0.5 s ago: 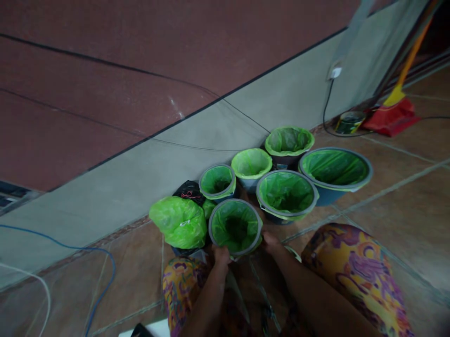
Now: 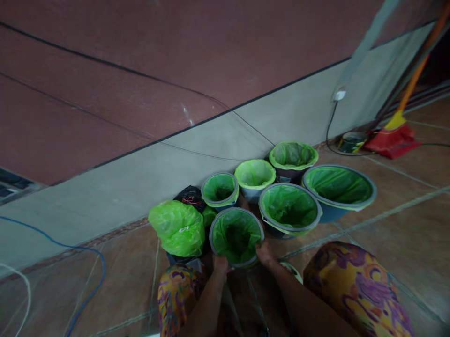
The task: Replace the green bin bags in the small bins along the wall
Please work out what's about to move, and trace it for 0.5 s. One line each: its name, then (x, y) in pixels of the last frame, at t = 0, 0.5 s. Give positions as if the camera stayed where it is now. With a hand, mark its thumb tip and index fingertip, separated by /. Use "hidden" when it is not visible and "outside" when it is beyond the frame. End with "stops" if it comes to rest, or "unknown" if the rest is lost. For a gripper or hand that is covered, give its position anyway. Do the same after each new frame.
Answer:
left hand: (227, 251)/(229, 251) (226, 247)/(219, 244)

